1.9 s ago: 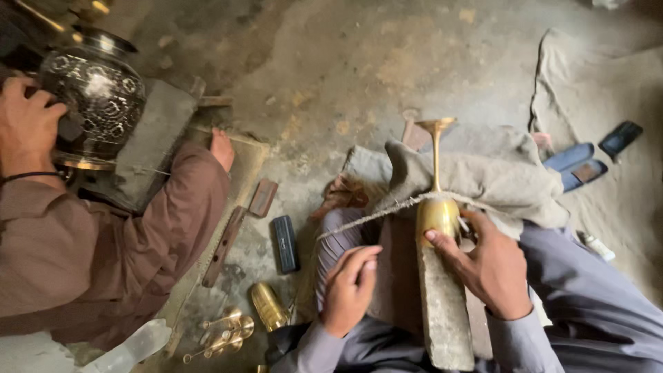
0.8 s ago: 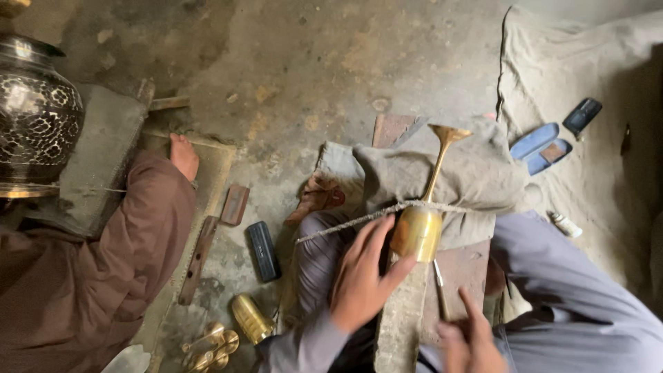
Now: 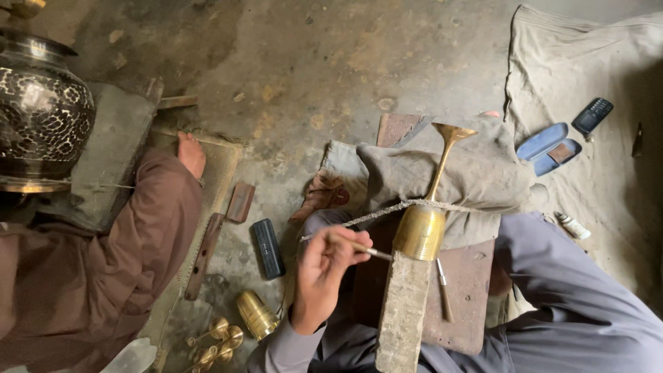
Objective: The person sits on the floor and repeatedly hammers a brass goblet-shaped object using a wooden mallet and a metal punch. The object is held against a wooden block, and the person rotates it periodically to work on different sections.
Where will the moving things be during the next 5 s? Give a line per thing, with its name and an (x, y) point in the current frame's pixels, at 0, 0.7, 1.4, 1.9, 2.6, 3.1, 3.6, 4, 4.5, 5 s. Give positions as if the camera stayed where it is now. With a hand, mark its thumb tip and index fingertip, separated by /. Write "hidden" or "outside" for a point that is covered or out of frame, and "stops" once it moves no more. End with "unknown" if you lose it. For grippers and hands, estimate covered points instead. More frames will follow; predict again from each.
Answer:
metal punch: (359, 247) (373, 195) (379, 189) (377, 186) (376, 188) (374, 186) (381, 198) (386, 201) (398, 201) (413, 203)
wooden mallet stick: hidden hidden (596, 189) (439, 111) (452, 132) (445, 124) (462, 134) (491, 147) (517, 166) (527, 198)
left hand: (346, 245)/(351, 235) (386, 207)/(375, 190) (392, 196)/(381, 185) (391, 199)/(383, 191) (390, 200)/(376, 183) (390, 198)/(379, 192) (398, 207)/(381, 204) (399, 211)/(385, 201) (408, 213)/(397, 196) (422, 214)/(408, 198)
right hand: (467, 186)/(473, 167) (461, 155)/(466, 126) (549, 193)/(563, 142) (493, 129)/(461, 94) (491, 117)/(457, 93) (498, 128)/(467, 90) (520, 150)/(478, 111) (538, 164)/(511, 115) (568, 186)/(540, 147) (593, 215)/(570, 165)

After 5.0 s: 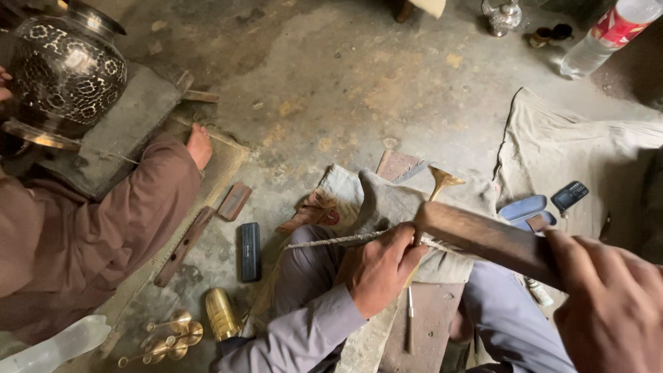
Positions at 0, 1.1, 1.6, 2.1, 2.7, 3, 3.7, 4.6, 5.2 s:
brass goblet: (436, 193) (436, 193) (415, 251) (445, 245) stops
metal punch: (417, 237) (441, 243) (380, 244) (373, 227) (402, 240) (406, 242) (424, 248) (448, 257) (454, 262)
wooden mallet stick: (523, 252) (573, 280) (452, 268) (501, 271) (523, 238) (530, 235) (539, 244) (562, 277) (597, 289)
left hand: (424, 248)/(414, 232) (439, 258)/(441, 237) (383, 264)/(380, 246) (386, 242)/(382, 229) (422, 252)/(410, 242) (424, 252)/(410, 243) (439, 261)/(423, 247) (450, 275)/(445, 247) (453, 283)/(456, 253)
right hand: (579, 278)/(564, 229) (580, 324)/(581, 284) (417, 281)/(432, 269) (463, 288)/(489, 281) (543, 259)/(548, 223) (536, 241)/(522, 195) (580, 262)/(581, 218) (591, 300)/(600, 262) (583, 313)/(605, 285)

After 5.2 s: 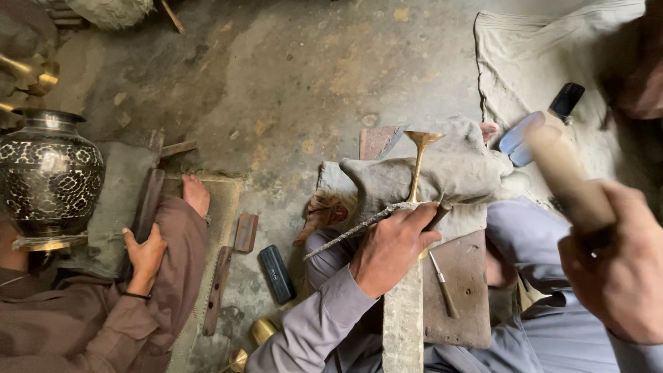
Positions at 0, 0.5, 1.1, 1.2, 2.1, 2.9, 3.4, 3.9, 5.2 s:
brass goblet: (413, 193) (413, 193) (399, 223) (399, 222) (412, 226) stops
metal punch: (435, 219) (443, 222) (376, 226) (381, 229) (449, 192) (460, 205) (454, 205) (450, 206) (421, 210)
wooden mallet stick: (580, 197) (534, 223) (436, 228) (439, 223) (579, 239) (561, 236) (565, 241) (560, 233) (544, 235)
left hand: (440, 239)/(434, 210) (443, 242)/(440, 216) (385, 251)/(375, 229) (384, 249)/(375, 223) (446, 218)/(453, 183) (442, 213)/(459, 200) (442, 215)/(460, 199) (439, 222)/(450, 202) (418, 233)/(430, 207)
right hand: (574, 226)/(586, 190) (560, 253)/(577, 214) (409, 255)/(417, 225) (418, 253)/(422, 233) (557, 265)/(582, 234) (562, 268)/(576, 235) (580, 263)/(593, 237) (587, 255)/(596, 228) (595, 243)/(594, 218)

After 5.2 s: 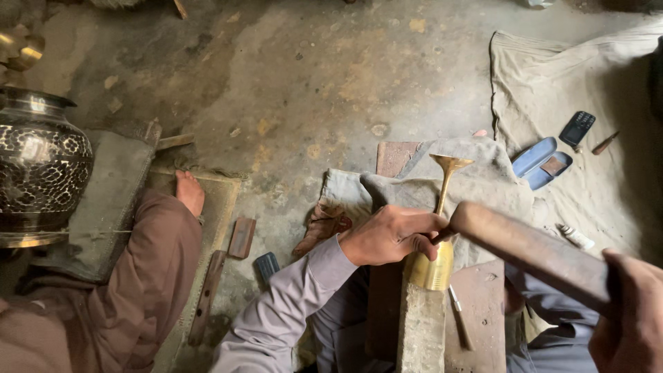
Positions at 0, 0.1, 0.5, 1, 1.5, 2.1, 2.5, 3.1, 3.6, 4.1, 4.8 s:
brass goblet: (432, 255) (432, 255) (432, 255) (432, 255) (424, 241) (439, 257) stops
metal punch: (441, 235) (440, 233) (433, 233) (425, 227) (392, 235) (406, 207) (450, 220) (452, 221) (450, 223) (463, 243) (449, 235)
wooden mallet stick: (565, 268) (600, 267) (556, 262) (543, 254) (468, 246) (509, 247) (613, 231) (587, 218) (603, 252) (597, 281) (612, 252)
left hand: (438, 259)/(449, 232) (437, 258)/(451, 228) (432, 255)/(439, 229) (428, 244)/(429, 222) (399, 255)/(394, 230) (421, 230)/(410, 209) (453, 248)/(452, 213) (456, 244)/(452, 215) (455, 248)/(448, 217) (424, 240)/(468, 235) (435, 240)/(456, 225)
right hand: (617, 281)/(621, 257) (616, 279)/(620, 256) (615, 274)/(616, 252) (599, 277)/(592, 240) (435, 271)/(478, 245) (485, 279)/(498, 247) (587, 266)/(628, 237) (593, 249)/(604, 214) (607, 270)/(630, 245) (583, 296)/(605, 275) (574, 284)/(563, 262)

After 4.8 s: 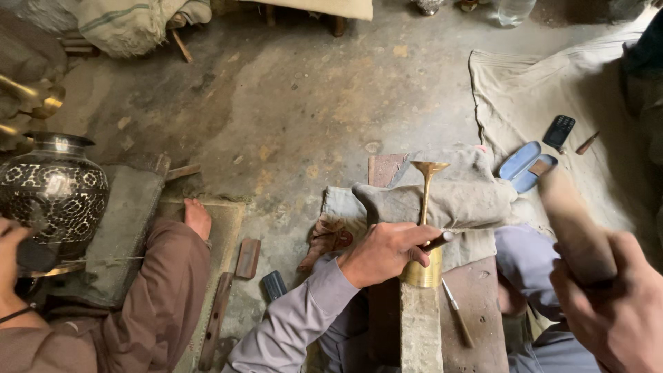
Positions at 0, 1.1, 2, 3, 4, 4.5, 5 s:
metal punch: (435, 243) (414, 245) (386, 242) (401, 237) (377, 232) (404, 192) (401, 195)
wooden mallet stick: (584, 247) (510, 228) (476, 194) (480, 199) (521, 248) (592, 168) (472, 132)
left hand: (423, 250)/(440, 233) (426, 258)/(417, 242) (400, 257)/(391, 248) (420, 255)/(408, 240) (397, 245)/(385, 234) (427, 203)/(414, 195) (428, 210)/(417, 205)
right hand: (556, 282)/(542, 261) (539, 229)/(532, 210) (495, 219)/(495, 181) (526, 216)/(504, 182) (488, 270)/(507, 257) (568, 213)/(607, 145) (506, 174)/(502, 117)

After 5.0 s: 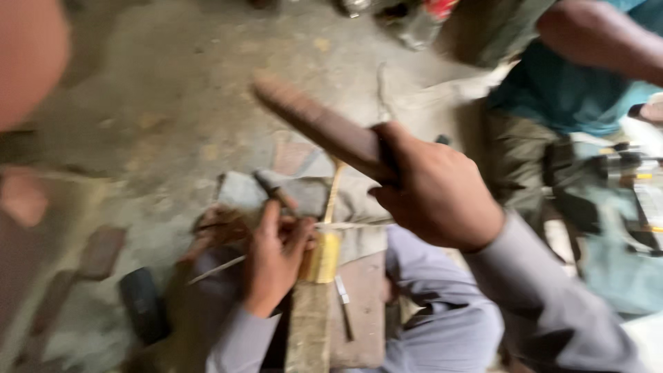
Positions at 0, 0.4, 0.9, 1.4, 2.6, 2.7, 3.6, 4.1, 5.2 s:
metal punch: (284, 202) (296, 208) (294, 207) (297, 207) (307, 221) (307, 220) (288, 207) (286, 208) (291, 214)
wooden mallet stick: (357, 150) (356, 131) (367, 134) (362, 137) (397, 176) (414, 182) (395, 157) (405, 153) (374, 151)
left hand: (308, 220)/(298, 214) (316, 220)/(303, 209) (313, 215)/(301, 212) (318, 218)/(304, 217) (327, 229)/(307, 229) (328, 230)/(308, 230) (310, 216)/(294, 213) (308, 221)/(292, 217) (315, 226)/(295, 222)
right hand: (381, 193)/(383, 141) (390, 162)/(379, 115) (396, 147)/(373, 121) (387, 151)/(372, 123) (424, 185)/(406, 148) (422, 177)/(408, 153) (411, 158)/(396, 123) (387, 154)/(374, 139) (399, 163)/(375, 128)

